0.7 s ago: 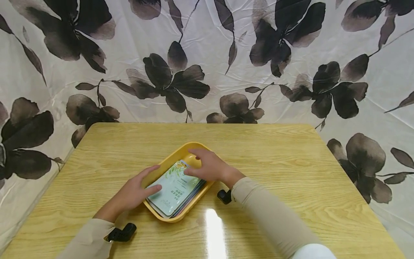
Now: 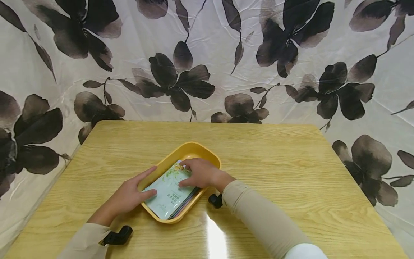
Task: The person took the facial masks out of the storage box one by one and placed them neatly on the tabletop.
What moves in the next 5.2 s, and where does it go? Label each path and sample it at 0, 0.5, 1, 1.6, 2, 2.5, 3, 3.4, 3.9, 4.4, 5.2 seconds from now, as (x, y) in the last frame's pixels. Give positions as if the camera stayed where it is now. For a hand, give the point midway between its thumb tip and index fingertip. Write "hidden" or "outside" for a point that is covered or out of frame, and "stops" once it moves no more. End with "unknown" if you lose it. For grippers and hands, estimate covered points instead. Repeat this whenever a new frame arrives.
green facial mask packet: (169, 190) (165, 190) (168, 185) (192, 150) (212, 129) (225, 130) (225, 134) (224, 134) stops
yellow plastic storage box: (181, 183) (178, 183) (176, 184) (172, 187) (168, 186) (169, 188) stops
left hand: (153, 176) (149, 177) (149, 177) (144, 181) (141, 183) stops
right hand: (174, 173) (165, 175) (173, 174) (198, 144) (217, 128) (228, 130) (228, 134) (228, 133) (226, 131) (227, 130) (229, 128)

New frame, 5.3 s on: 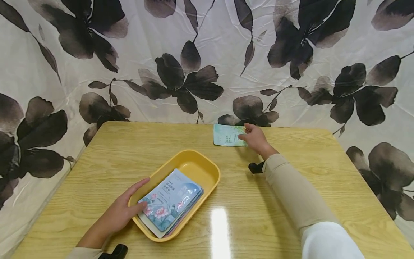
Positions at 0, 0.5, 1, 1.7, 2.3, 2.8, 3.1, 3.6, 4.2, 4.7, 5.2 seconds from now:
blue mask packet with pink flowers: (170, 200) (170, 200) (170, 200) (168, 200) (168, 202) (168, 204) (169, 204) (185, 182) (214, 154) (243, 140) (265, 134)
right hand: (235, 129) (201, 143) (178, 172) (172, 180) (169, 183) (165, 196) (170, 195) (184, 172) (215, 147) (245, 136) (267, 129)

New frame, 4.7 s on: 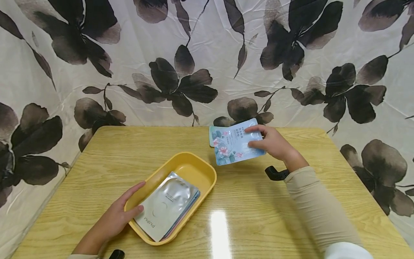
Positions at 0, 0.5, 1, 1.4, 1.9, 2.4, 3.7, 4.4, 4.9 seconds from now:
blue mask packet with pink flowers: (238, 142) (260, 136) (271, 133) (268, 134) (267, 133) (263, 134) (262, 137) stops
right hand: (240, 138) (262, 130) (272, 128) (269, 130) (270, 128) (267, 130) (268, 132) (244, 124) (193, 156)

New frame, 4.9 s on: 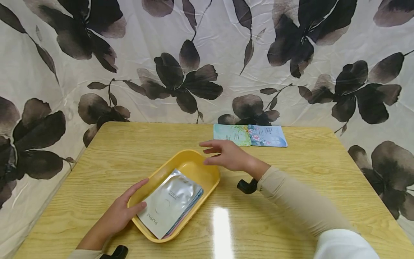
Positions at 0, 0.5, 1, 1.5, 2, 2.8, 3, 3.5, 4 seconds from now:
silver facial mask packet: (170, 203) (170, 203) (169, 203) (167, 202) (174, 190) (228, 139) (235, 145) (236, 153) (237, 158)
right hand: (196, 153) (177, 182) (177, 182) (171, 187) (181, 173) (235, 138) (241, 143) (240, 151) (241, 155)

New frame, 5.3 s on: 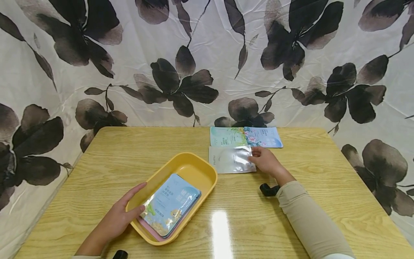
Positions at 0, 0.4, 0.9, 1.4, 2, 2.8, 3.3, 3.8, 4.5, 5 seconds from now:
light blue mask packet with yellow flowers: (170, 204) (170, 204) (170, 204) (170, 204) (170, 203) (166, 205) (165, 205) (184, 183) (258, 146) (280, 149)
right hand: (243, 152) (239, 148) (219, 148) (182, 169) (175, 182) (166, 193) (166, 195) (187, 172) (259, 142) (282, 145)

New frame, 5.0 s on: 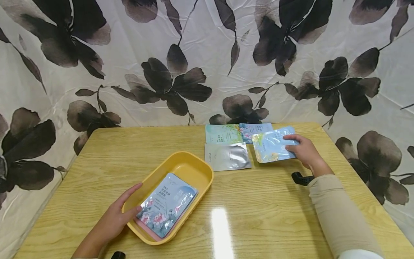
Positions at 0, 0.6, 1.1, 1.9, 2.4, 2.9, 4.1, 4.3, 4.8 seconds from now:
light blue mask packet with yellow flowers: (275, 145) (269, 151) (266, 152) (266, 154) stops
right hand: (276, 141) (271, 148) (266, 149) (269, 146) (271, 145) (256, 140) (176, 183) (175, 185) (174, 186)

